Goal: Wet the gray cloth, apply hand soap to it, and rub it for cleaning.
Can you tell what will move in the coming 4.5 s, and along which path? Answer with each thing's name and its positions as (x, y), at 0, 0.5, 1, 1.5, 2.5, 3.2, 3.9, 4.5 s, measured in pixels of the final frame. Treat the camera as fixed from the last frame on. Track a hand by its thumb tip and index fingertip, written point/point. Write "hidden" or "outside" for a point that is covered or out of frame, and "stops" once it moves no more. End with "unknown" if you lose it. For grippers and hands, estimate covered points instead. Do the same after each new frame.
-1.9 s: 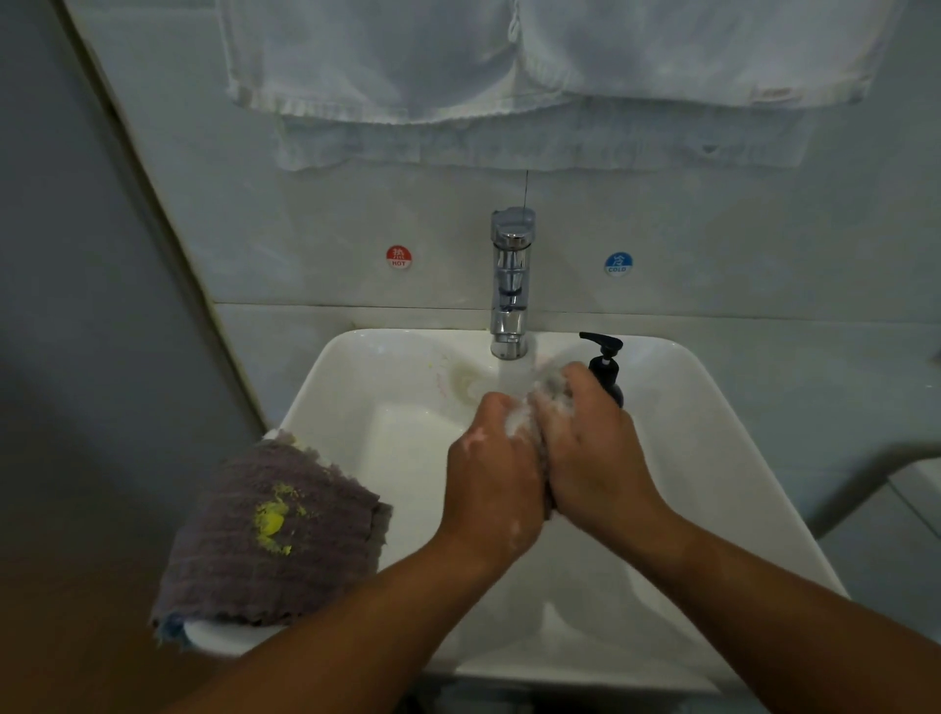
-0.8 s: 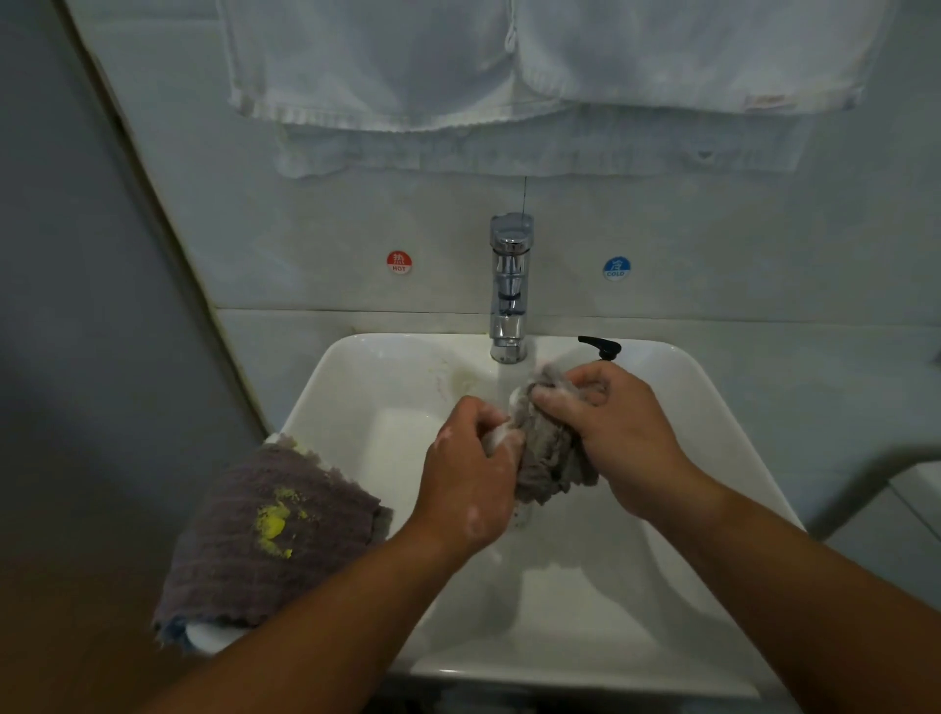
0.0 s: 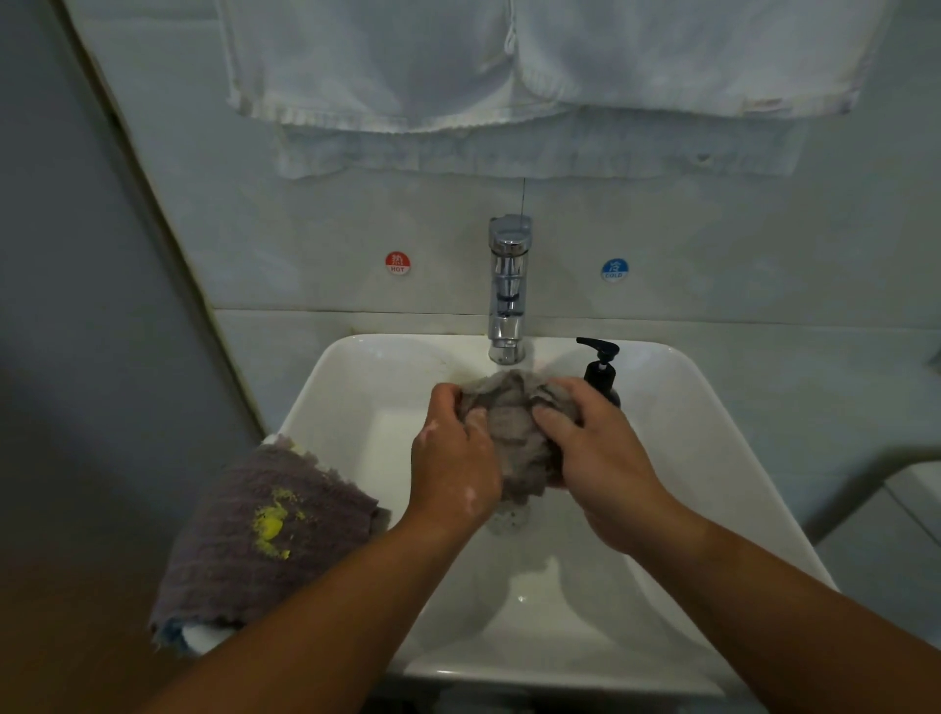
wet gray cloth: (518, 433) (549, 430) (539, 431) (546, 439) (520, 449) (544, 451) (537, 436) (539, 456)
left hand: (470, 396)/(477, 386) (518, 390)/(526, 389) (521, 387)/(537, 399) (523, 400)/(542, 405) (499, 402)/(509, 401) (518, 398)/(532, 403) (515, 404)/(528, 409) (514, 408)/(527, 402)
right hand: (540, 401)/(528, 387) (569, 366)/(557, 369) (554, 375)/(543, 393) (560, 390)/(548, 407) (524, 416)/(520, 432) (562, 408)/(550, 423) (545, 393)/(538, 395) (547, 422)/(538, 438)

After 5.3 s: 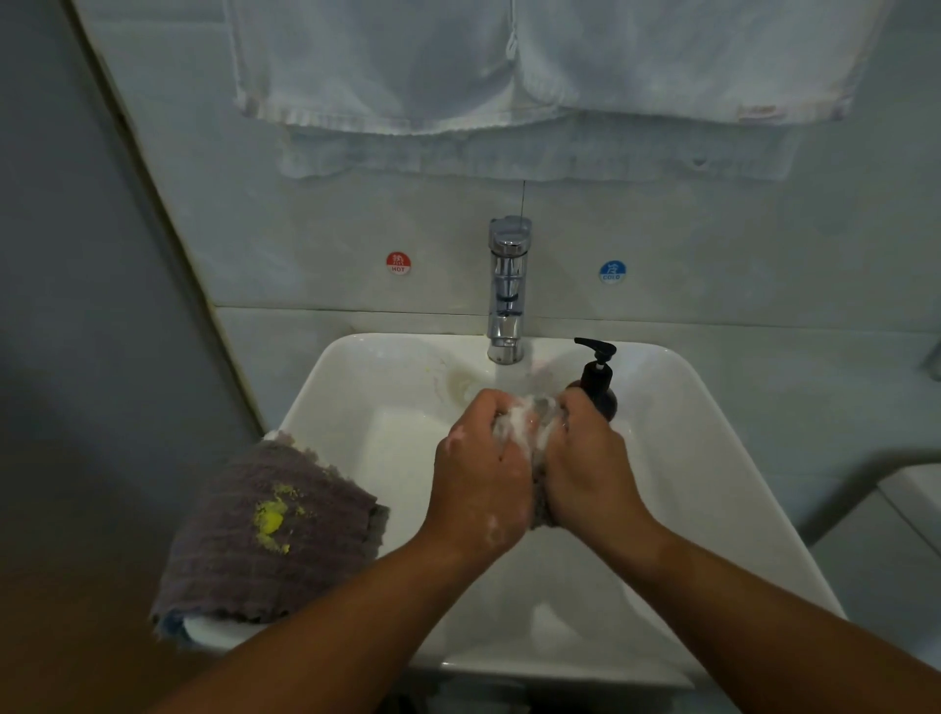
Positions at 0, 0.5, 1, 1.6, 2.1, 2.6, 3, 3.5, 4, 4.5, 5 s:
wet gray cloth: (537, 449) (525, 454) (515, 455) (528, 441) (543, 441) (512, 462) (517, 439) (540, 443) (532, 438) (520, 434) (517, 441)
left hand: (505, 409)/(526, 407) (500, 395)/(512, 393) (491, 389)/(499, 384) (506, 400)/(518, 402) (514, 411)/(530, 413) (513, 416)/(517, 389) (489, 403)/(486, 382) (521, 401)/(532, 419) (510, 406)/(527, 412) (494, 397)/(509, 400) (485, 409)/(503, 407)
right hand: (553, 412)/(542, 423) (537, 418)/(527, 438) (521, 418)/(513, 435) (543, 387)/(534, 395) (564, 396)/(548, 407) (520, 405)/(508, 409) (539, 389)/(540, 377) (546, 382)/(537, 409) (546, 400)/(535, 417) (534, 411)/(526, 434) (527, 426)/(523, 451)

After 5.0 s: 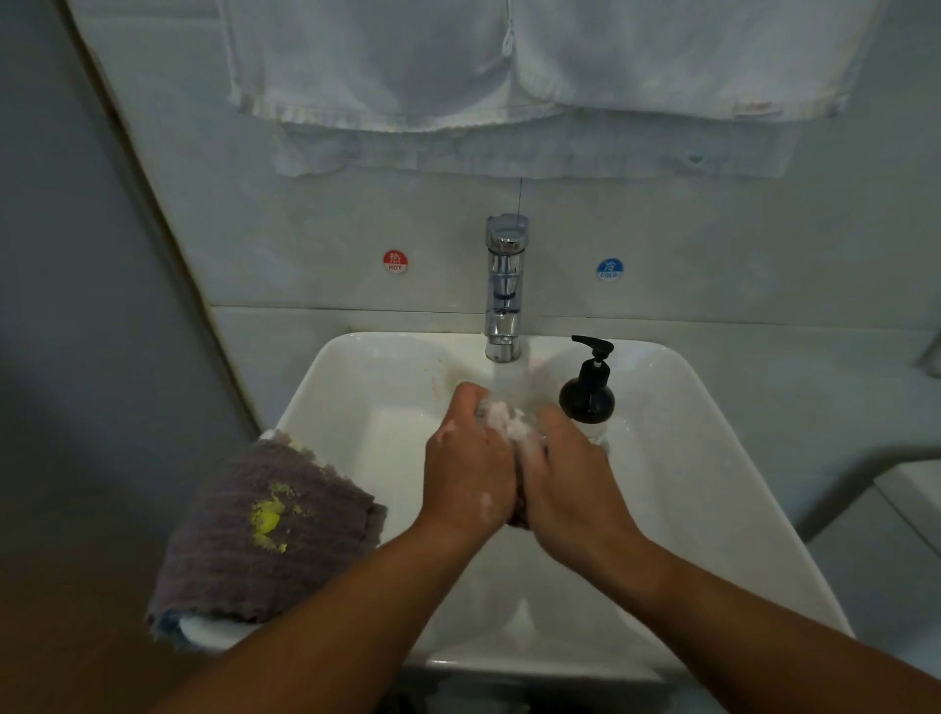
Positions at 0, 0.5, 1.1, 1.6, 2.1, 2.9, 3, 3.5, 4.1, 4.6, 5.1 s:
wet gray cloth: (515, 439) (509, 435) (530, 443) (533, 443) (524, 446) (530, 446) (516, 454) (516, 450) (543, 451) (541, 450) (522, 458)
left hand: (483, 407)/(501, 405) (488, 402)/(499, 409) (508, 411)/(526, 422) (514, 410)/(534, 418) (493, 404)/(519, 409) (506, 407)/(529, 412) (481, 406)/(507, 405) (488, 396)/(509, 404) (523, 412)/(544, 429) (516, 406)/(537, 421) (521, 416)/(499, 396)
right hand: (525, 424)/(521, 449) (513, 418)/(507, 430) (539, 393)/(528, 413) (542, 408)/(534, 429) (538, 423)/(527, 442) (544, 420)/(535, 436) (523, 431)/(518, 445) (519, 417)/(517, 430) (559, 399)/(547, 409) (556, 402)/(543, 412) (527, 408)/(522, 411)

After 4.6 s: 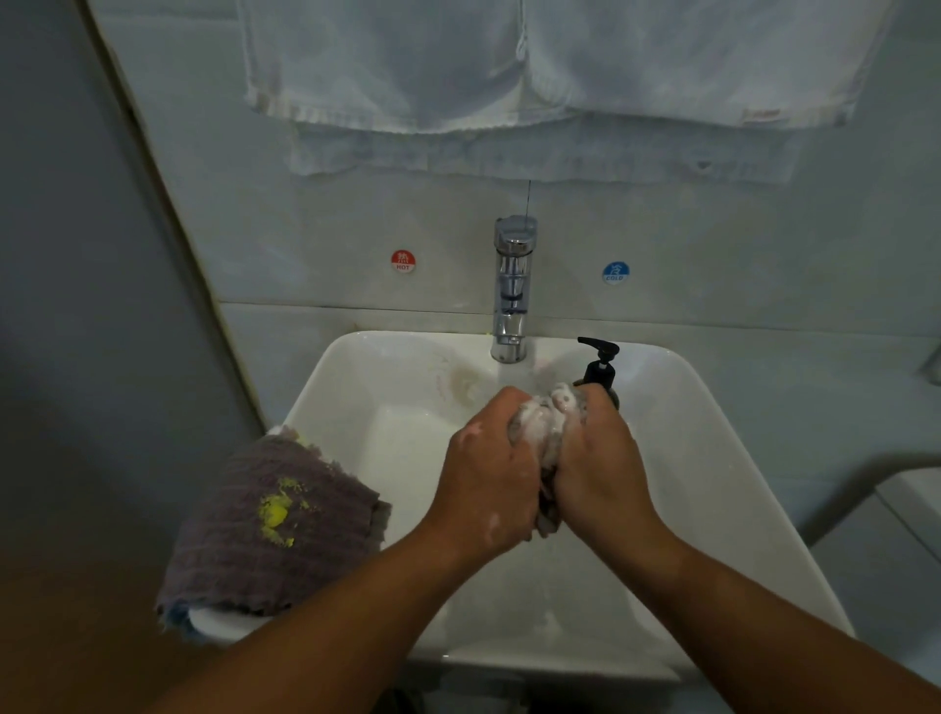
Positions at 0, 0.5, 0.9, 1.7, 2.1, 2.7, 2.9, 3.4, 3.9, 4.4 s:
wet gray cloth: (547, 449) (528, 457) (526, 449) (542, 453) (542, 455) (512, 449) (540, 458) (539, 449) (519, 445) (539, 422)
left hand: (524, 405)/(544, 420) (528, 415)/(506, 395) (502, 401)/(501, 383) (522, 399)/(540, 418) (514, 412)/(536, 431) (490, 388)/(511, 405) (519, 415)/(536, 437) (516, 398)/(531, 418) (498, 388)/(515, 401) (534, 411)/(511, 410)
right hand: (562, 402)/(549, 412) (534, 407)/(529, 411) (532, 406)/(529, 389) (557, 381)/(544, 405) (546, 397)/(542, 411) (510, 423)/(513, 430) (543, 410)/(536, 425) (539, 417)/(535, 433) (530, 411)/(524, 426) (579, 384)/(572, 393)

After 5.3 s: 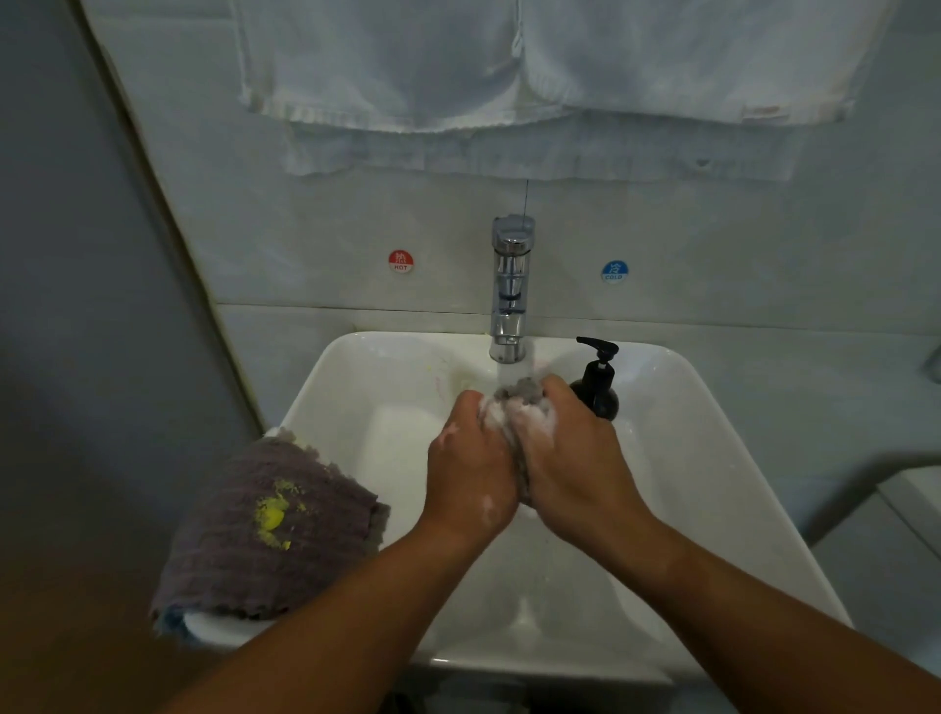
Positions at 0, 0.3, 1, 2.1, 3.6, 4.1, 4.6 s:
wet gray cloth: (518, 431) (530, 433) (539, 434) (530, 432) (527, 436) (512, 431) (522, 435)
left hand: (490, 403)/(499, 410) (504, 381)/(518, 402) (507, 400)/(521, 417) (496, 386)/(504, 391) (487, 413)/(512, 398) (470, 397)/(498, 397) (486, 412)/(512, 423)
right hand: (509, 414)/(511, 404) (527, 423)/(519, 431) (553, 392)/(549, 406) (548, 378)/(536, 387) (537, 416)/(527, 415) (521, 439)/(508, 427) (543, 420)/(535, 413)

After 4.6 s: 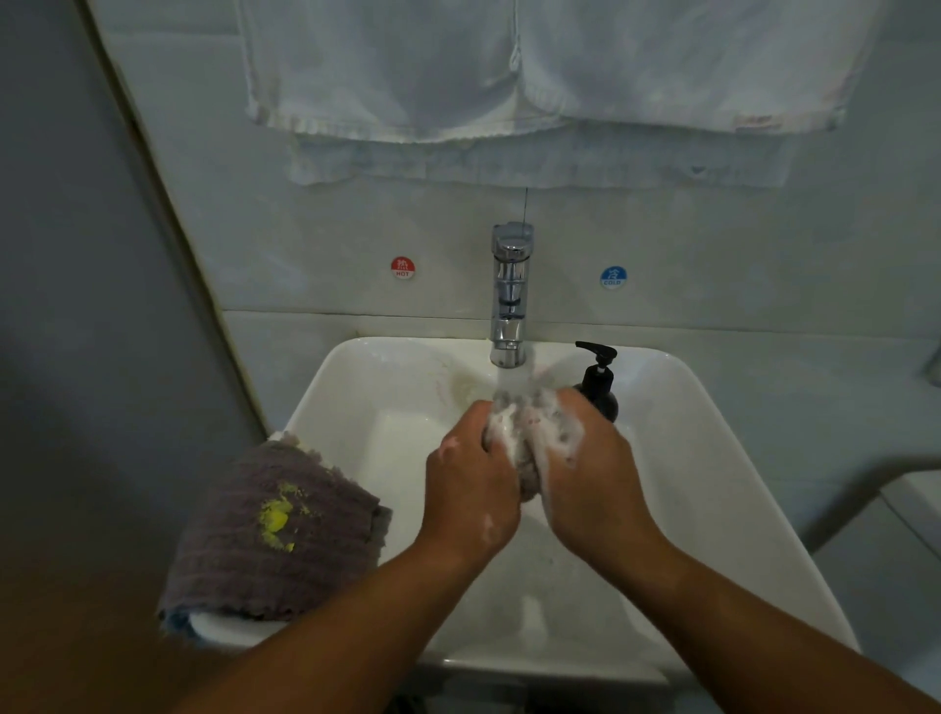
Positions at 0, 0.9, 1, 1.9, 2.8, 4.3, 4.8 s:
wet gray cloth: (522, 439) (531, 441) (531, 447) (522, 450) (531, 454) (477, 405) (490, 383)
left hand: (486, 415)/(512, 427) (496, 416)/(522, 424) (492, 415)/(516, 423) (491, 407)/(505, 408) (507, 408)/(519, 419) (468, 378)/(481, 384) (489, 375)/(495, 384)
right hand: (543, 423)/(534, 416) (543, 409)/(535, 408) (538, 429)/(529, 428) (492, 243)/(507, 227) (487, 217)/(504, 202) (488, 374)/(478, 399) (496, 385)/(488, 395)

